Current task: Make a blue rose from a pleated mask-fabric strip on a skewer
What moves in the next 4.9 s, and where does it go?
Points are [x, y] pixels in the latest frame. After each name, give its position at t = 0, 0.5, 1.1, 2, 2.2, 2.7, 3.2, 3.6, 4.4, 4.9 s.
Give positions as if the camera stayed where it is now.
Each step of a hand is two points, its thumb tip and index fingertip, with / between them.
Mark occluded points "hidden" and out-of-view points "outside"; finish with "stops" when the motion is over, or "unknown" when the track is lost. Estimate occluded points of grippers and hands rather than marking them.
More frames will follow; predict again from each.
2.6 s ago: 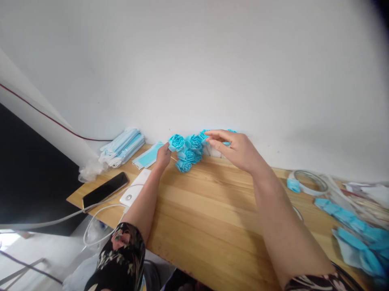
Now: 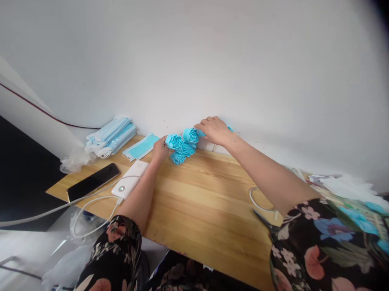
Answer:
blue fabric rose on a skewer: [174, 142] [175, 142] [174, 144] [170, 132] [172, 132] [170, 127] [176, 134] [178, 136] [173, 134] [177, 135]
left hand: [166, 144]/[173, 138] [167, 144]/[173, 137] [169, 142]/[172, 137] [166, 140]/[166, 137] [168, 138]/[167, 137] [171, 135]/[171, 134] [170, 140]/[172, 141] [171, 141]/[172, 143] [167, 141]/[170, 140] [169, 139]/[172, 136]
right hand: [203, 136]/[195, 128] [194, 142]/[182, 131] [191, 136]/[185, 128] [192, 169]/[186, 164] [189, 175]/[184, 172] [189, 179]/[183, 178] stops

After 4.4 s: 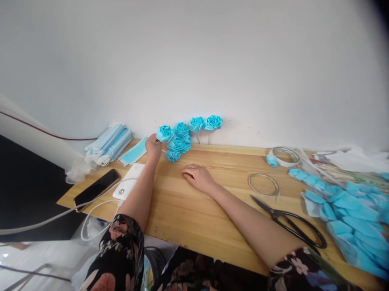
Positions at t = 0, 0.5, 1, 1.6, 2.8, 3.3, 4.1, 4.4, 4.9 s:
left hand: [160, 141]/[163, 140] [161, 138]/[165, 135] [164, 140]/[166, 140] [164, 142]/[166, 142] [173, 144]/[159, 125] [173, 142]/[163, 125] [172, 152]/[168, 140] [178, 171]/[182, 165] [189, 156]/[194, 152]

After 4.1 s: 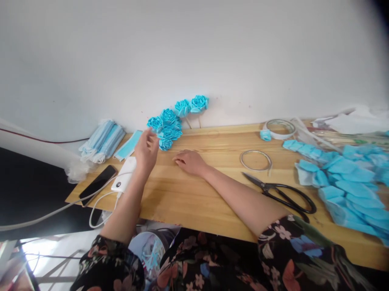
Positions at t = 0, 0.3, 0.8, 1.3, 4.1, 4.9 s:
left hand: [159, 141]/[154, 129] [170, 159]/[174, 152] [179, 142]/[185, 137] [183, 138]/[185, 132] [174, 241]/[183, 229] [160, 132]/[150, 123]
right hand: [177, 160]/[173, 161] [177, 161]/[172, 161] [177, 159]/[176, 161] [177, 159]/[177, 161] [175, 161]/[177, 167] [176, 161]/[180, 167]

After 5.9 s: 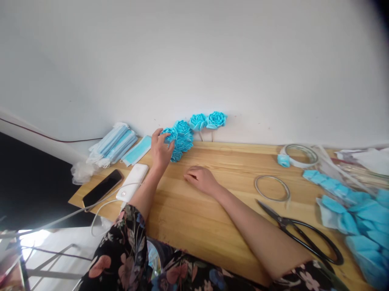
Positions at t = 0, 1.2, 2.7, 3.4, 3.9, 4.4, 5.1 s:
black scissors: [285, 222] [285, 222] [285, 222] [287, 230] [261, 228] [266, 230] [266, 230]
thin tape ring: [272, 188] [272, 188] [272, 188] [272, 188] [272, 188] [274, 200] [290, 196]
left hand: [172, 141]/[169, 135] [173, 144]/[161, 127] unknown
right hand: [184, 175]/[187, 182] [184, 176]/[188, 182] [183, 183]/[184, 188] [308, 255]/[297, 238] [274, 238]/[267, 222] [302, 216]/[287, 200] [274, 206]/[277, 197]

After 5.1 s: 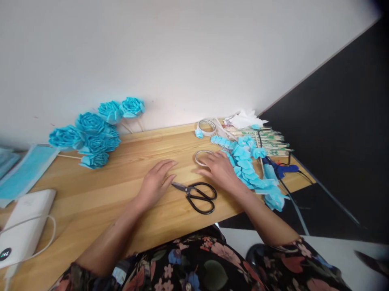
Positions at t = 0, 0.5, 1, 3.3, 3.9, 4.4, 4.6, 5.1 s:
small folded blue fabric petal: [199, 133] [199, 133] [200, 134] [162, 174] [162, 174] [167, 171] [158, 169] [134, 163]
small folded blue fabric petal: [257, 127] [257, 127] [257, 127] hidden [148, 202] [178, 159] [160, 145] [148, 180]
left hand: [173, 175]/[178, 165] [176, 180]/[182, 175] [178, 182]/[183, 179] [146, 156]/[149, 152] [146, 162]/[152, 160] [165, 171]/[167, 168] [141, 159]/[146, 158] [133, 154]/[139, 153]
right hand: [197, 170]/[198, 162] [209, 131]/[204, 130] [203, 130]/[199, 130] unknown

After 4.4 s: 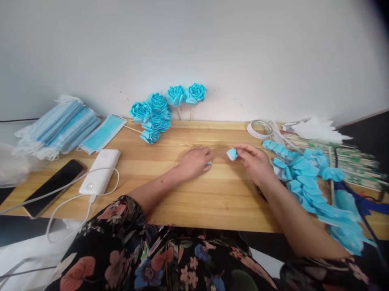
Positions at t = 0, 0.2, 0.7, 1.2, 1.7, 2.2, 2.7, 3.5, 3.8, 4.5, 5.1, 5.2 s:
small folded blue fabric petal: [209, 162] [202, 158] [183, 147] [187, 150] [192, 141] [187, 143] [191, 144] [192, 139] [192, 140] [192, 140] [185, 135] [184, 135]
small folded blue fabric petal: [232, 154] [222, 133] [198, 165] stops
left hand: [208, 163]/[210, 161] [188, 145]/[192, 145] [186, 138]/[188, 139] [187, 140]/[191, 137] [183, 136]/[190, 136] [190, 142]/[188, 146] [196, 144]/[195, 146] [194, 146]/[189, 151] [193, 146]/[187, 152] [191, 146]/[185, 150] [188, 141]/[181, 146] [187, 140]/[180, 146]
right hand: [235, 150]/[232, 148] [226, 131]/[224, 128] [202, 144]/[199, 148] [189, 156]/[191, 156] [198, 148]/[200, 150] [198, 147]/[197, 143] [199, 146]/[199, 150] [200, 144]/[199, 148] [202, 144]/[200, 148] [206, 140]/[204, 143] [209, 136]/[205, 138] [208, 137]/[204, 138]

